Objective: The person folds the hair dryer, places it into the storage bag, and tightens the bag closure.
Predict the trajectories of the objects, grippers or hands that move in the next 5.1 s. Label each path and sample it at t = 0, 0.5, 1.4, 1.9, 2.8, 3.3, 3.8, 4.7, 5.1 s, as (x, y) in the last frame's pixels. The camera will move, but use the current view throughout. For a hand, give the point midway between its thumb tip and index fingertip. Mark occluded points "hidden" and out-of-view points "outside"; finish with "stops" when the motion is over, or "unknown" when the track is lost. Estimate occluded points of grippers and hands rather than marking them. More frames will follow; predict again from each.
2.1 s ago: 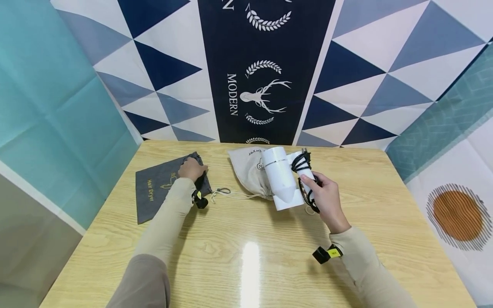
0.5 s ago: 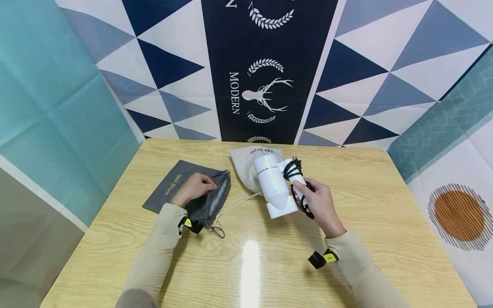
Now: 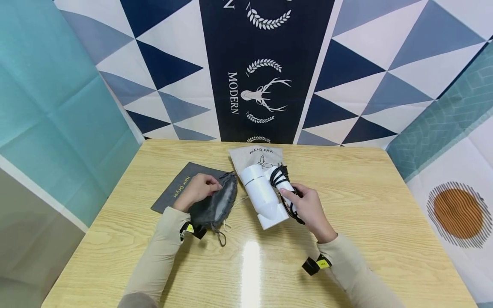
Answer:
white hair dryer with black cord: (267, 194) (259, 203) (251, 211) (251, 213) (245, 217) (245, 219) (246, 216) (243, 210) (244, 208)
dark gray drawstring bag: (197, 195) (203, 197) (207, 198) (206, 197) (213, 194) (213, 196) (212, 196) (213, 190) (215, 192)
left hand: (229, 187) (232, 185) (240, 183) (244, 178) (244, 192) (245, 197) (242, 194) (247, 193) (252, 197)
right hand: (290, 187) (280, 195) (267, 203) (263, 202) (256, 203) (261, 207) (267, 209) (264, 198) (256, 198)

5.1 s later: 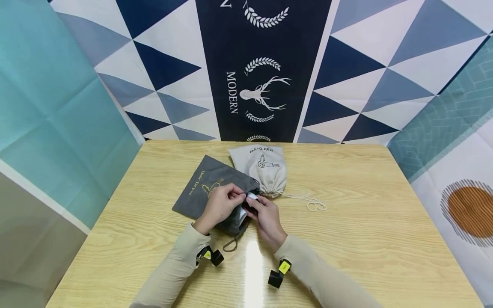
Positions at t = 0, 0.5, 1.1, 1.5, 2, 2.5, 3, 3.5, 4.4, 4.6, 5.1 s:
white hair dryer with black cord: (244, 208) hidden hidden hidden hidden (238, 221) (233, 216) (219, 183) (230, 202) (231, 205) hidden
dark gray drawstring bag: (215, 192) (215, 198) (217, 199) (217, 201) (217, 199) (219, 199) (219, 198) (218, 181) (220, 192) (222, 193) (221, 188)
left hand: (253, 196) (252, 204) (251, 212) (252, 215) (244, 217) (231, 221) (213, 223) (195, 187) (192, 217) (188, 217) (179, 204)
right hand: (257, 198) (250, 209) (263, 204) (257, 207) (261, 203) (268, 200) (264, 188) (258, 169) (269, 189) (278, 192) (294, 184)

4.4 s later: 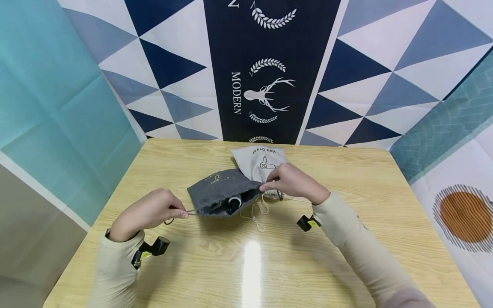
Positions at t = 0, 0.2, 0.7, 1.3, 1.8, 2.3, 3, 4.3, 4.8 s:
dark gray drawstring bag: (223, 192) (225, 193) (225, 188) (224, 188) (224, 191) (219, 178) (218, 176) (220, 182) (219, 182)
left hand: (194, 217) (191, 217) (182, 203) (174, 192) (184, 177) (171, 173) (168, 181) (183, 184) (180, 190)
right hand: (272, 190) (281, 193) (298, 185) (306, 183) (291, 179) (292, 173) (295, 178) (298, 195) (301, 196)

